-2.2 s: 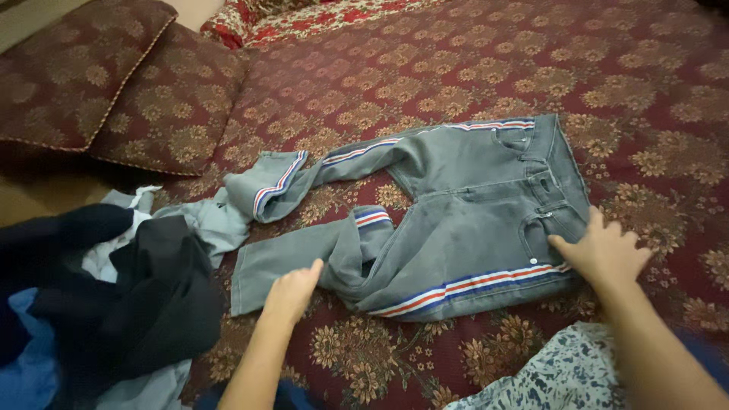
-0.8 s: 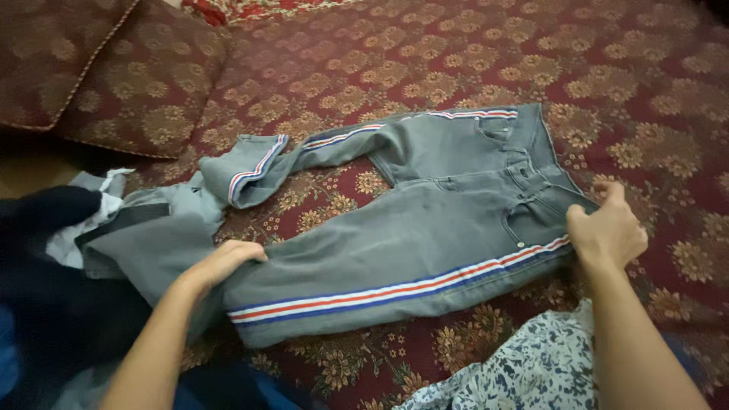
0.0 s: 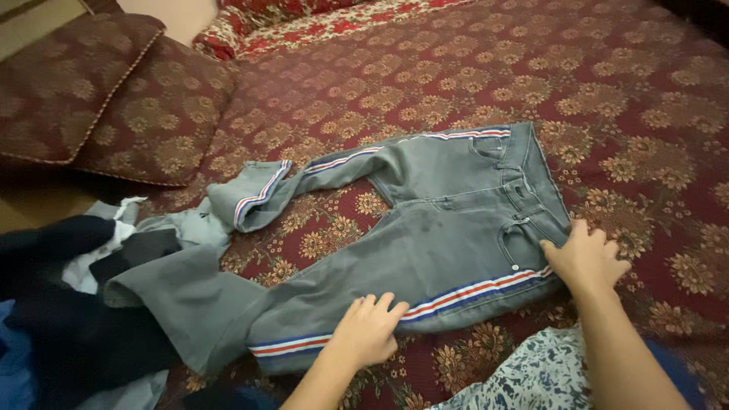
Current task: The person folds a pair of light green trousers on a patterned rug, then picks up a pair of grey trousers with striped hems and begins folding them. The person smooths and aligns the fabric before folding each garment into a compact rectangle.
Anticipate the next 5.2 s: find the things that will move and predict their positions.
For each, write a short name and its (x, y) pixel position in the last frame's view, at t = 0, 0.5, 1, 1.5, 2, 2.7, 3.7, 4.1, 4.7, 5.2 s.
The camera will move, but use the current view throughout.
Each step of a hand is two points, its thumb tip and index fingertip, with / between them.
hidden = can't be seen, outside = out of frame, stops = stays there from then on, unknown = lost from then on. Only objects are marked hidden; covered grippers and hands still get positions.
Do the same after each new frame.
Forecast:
grey trousers with striped sides: (421, 222) (422, 226) (435, 236) (434, 241) (428, 231) (428, 235) (425, 233) (421, 231) (423, 228) (413, 229)
left hand: (388, 343)/(403, 306) (371, 334)/(401, 311) (398, 348)/(421, 339) (415, 356)/(413, 337) (353, 286)/(353, 276) (368, 299)/(375, 287) (353, 281)/(348, 276) (351, 288)/(352, 275) (335, 278)/(334, 263) (339, 277)/(332, 270)
right hand: (540, 247)/(579, 225) (572, 241)/(584, 219) (617, 274)/(634, 248) (514, 244)/(531, 215) (452, 246)/(456, 219) (429, 249)/(428, 233) (416, 240)/(412, 225) (394, 265)/(378, 248) (425, 228)/(424, 222) (365, 272)/(356, 243)

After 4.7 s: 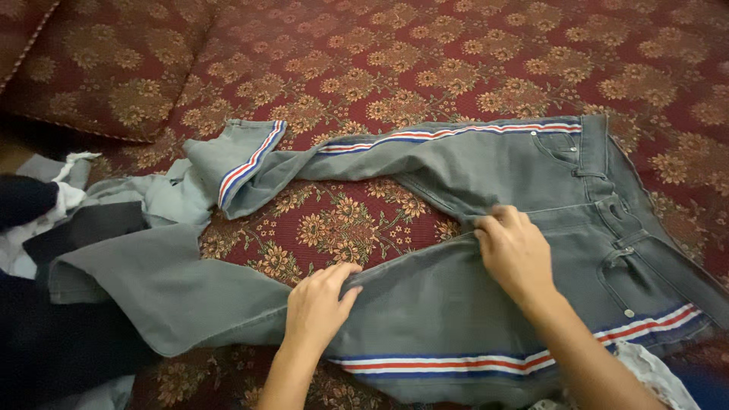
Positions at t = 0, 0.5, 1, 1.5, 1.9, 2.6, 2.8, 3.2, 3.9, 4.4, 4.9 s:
left hand: (358, 288)/(356, 269) (364, 288)/(355, 278) (330, 274)/(327, 248) (302, 257)/(306, 248) (303, 263)/(301, 234) (448, 343)/(457, 321) (448, 339)/(454, 326) (469, 359)/(480, 343) (412, 334)/(402, 294) (351, 281)/(338, 235) (391, 335)/(399, 318)
right hand: (473, 233)/(472, 224) (400, 285)/(391, 249) (463, 232)/(475, 226) (408, 297)/(409, 276) (419, 324)/(406, 318) (497, 237)/(498, 207) (497, 226)/(504, 215) (516, 236)/(520, 226) (448, 284)/(432, 257) (466, 244)/(451, 219) (448, 262)/(442, 251)

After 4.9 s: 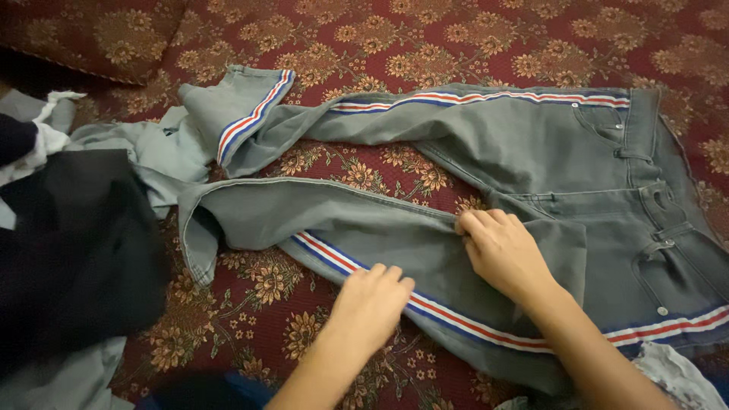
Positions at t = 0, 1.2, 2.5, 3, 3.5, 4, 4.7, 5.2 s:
left hand: (399, 310)/(409, 293) (404, 370)/(421, 324) (388, 293)/(376, 273) (368, 257)/(347, 203) (314, 229)/(293, 182) (314, 289)/(324, 270) (340, 317)/(356, 312) (371, 271)/(361, 223)
right hand: (465, 238)/(461, 226) (429, 264)/(426, 251) (445, 262)/(440, 238) (412, 301)/(400, 254) (392, 317)/(382, 290) (453, 259)/(432, 235) (480, 245)/(466, 237) (391, 324)/(385, 288)

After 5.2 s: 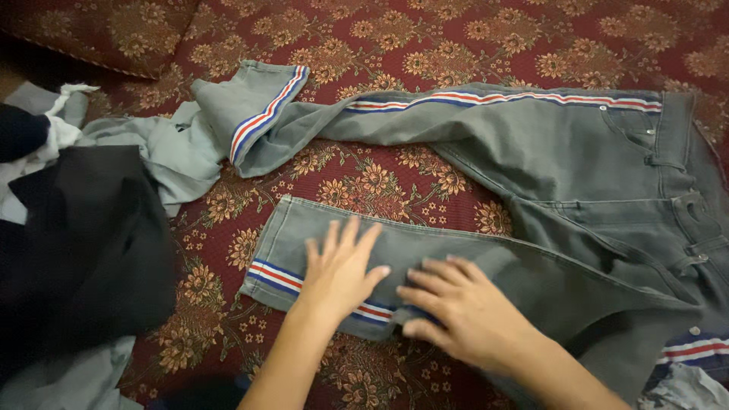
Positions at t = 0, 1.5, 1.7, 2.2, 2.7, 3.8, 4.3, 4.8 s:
grey trousers with striped sides: (524, 219) (515, 213) (517, 215) (513, 216) (517, 218) (509, 217) (504, 218) (495, 214)
left hand: (389, 271)/(380, 221) (269, 270)/(278, 251) (255, 262)/(267, 246) (211, 238)/(203, 210) (286, 245)/(280, 222) (289, 231)/(291, 223) (285, 254)/(267, 222) (203, 265)/(168, 236)
right hand: (411, 326)/(406, 289) (503, 284)/(507, 262) (504, 284)/(501, 275) (474, 276)/(466, 243) (484, 270)/(482, 246) (482, 253)/(476, 225) (497, 231)/(485, 213) (497, 227)/(500, 184)

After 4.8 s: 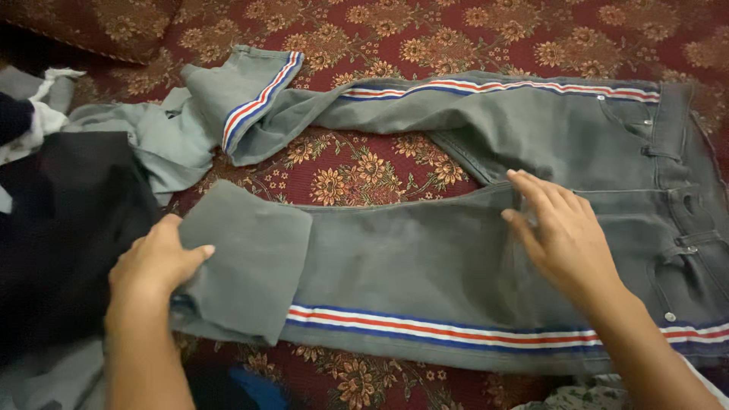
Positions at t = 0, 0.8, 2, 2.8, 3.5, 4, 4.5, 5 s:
grey trousers with striped sides: (507, 207) (515, 210) (520, 200) (505, 192) (496, 192) (492, 188) (504, 192) (503, 195)
left hand: (210, 253)/(174, 222) (226, 234)/(205, 196) (337, 216)/(350, 196) (160, 221)/(158, 184) (80, 244)/(103, 207) (154, 201)/(135, 142) (308, 215)/(303, 176) (505, 153)/(501, 145)
right hand: (509, 220)/(514, 177) (511, 236)/(516, 189) (586, 197)/(593, 183) (450, 260)/(449, 224) (447, 260)/(444, 222) (455, 256)/(449, 218) (519, 226)/(510, 215) (662, 177)/(713, 157)

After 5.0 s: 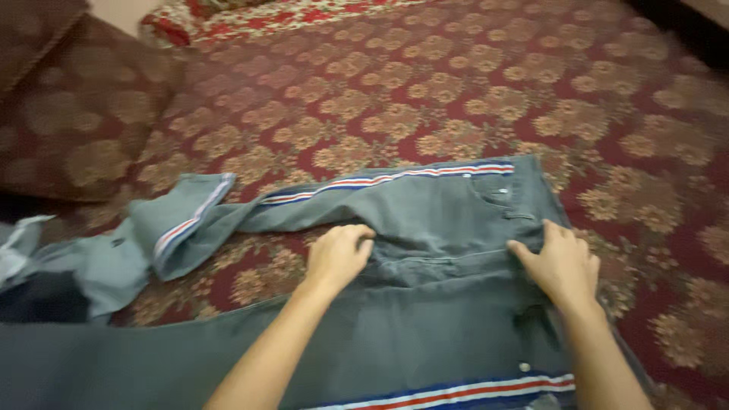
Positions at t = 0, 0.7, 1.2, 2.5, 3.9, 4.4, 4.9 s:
grey trousers with striped sides: (382, 279) (385, 264) (408, 260) (464, 246) (473, 246) (495, 233) (479, 232)
left hand: (370, 244)/(369, 236) (511, 226)/(519, 220) (529, 213)/(532, 207) (588, 168)/(600, 155) (478, 179)/(466, 161) (493, 155)/(469, 134) (541, 172)/(547, 134)
right hand: (510, 243)/(548, 220) (511, 259)/(544, 252) (530, 245)/(553, 245) (635, 231)/(701, 168) (515, 222)/(526, 205) (518, 222)/(540, 197) (525, 228)/(547, 207)

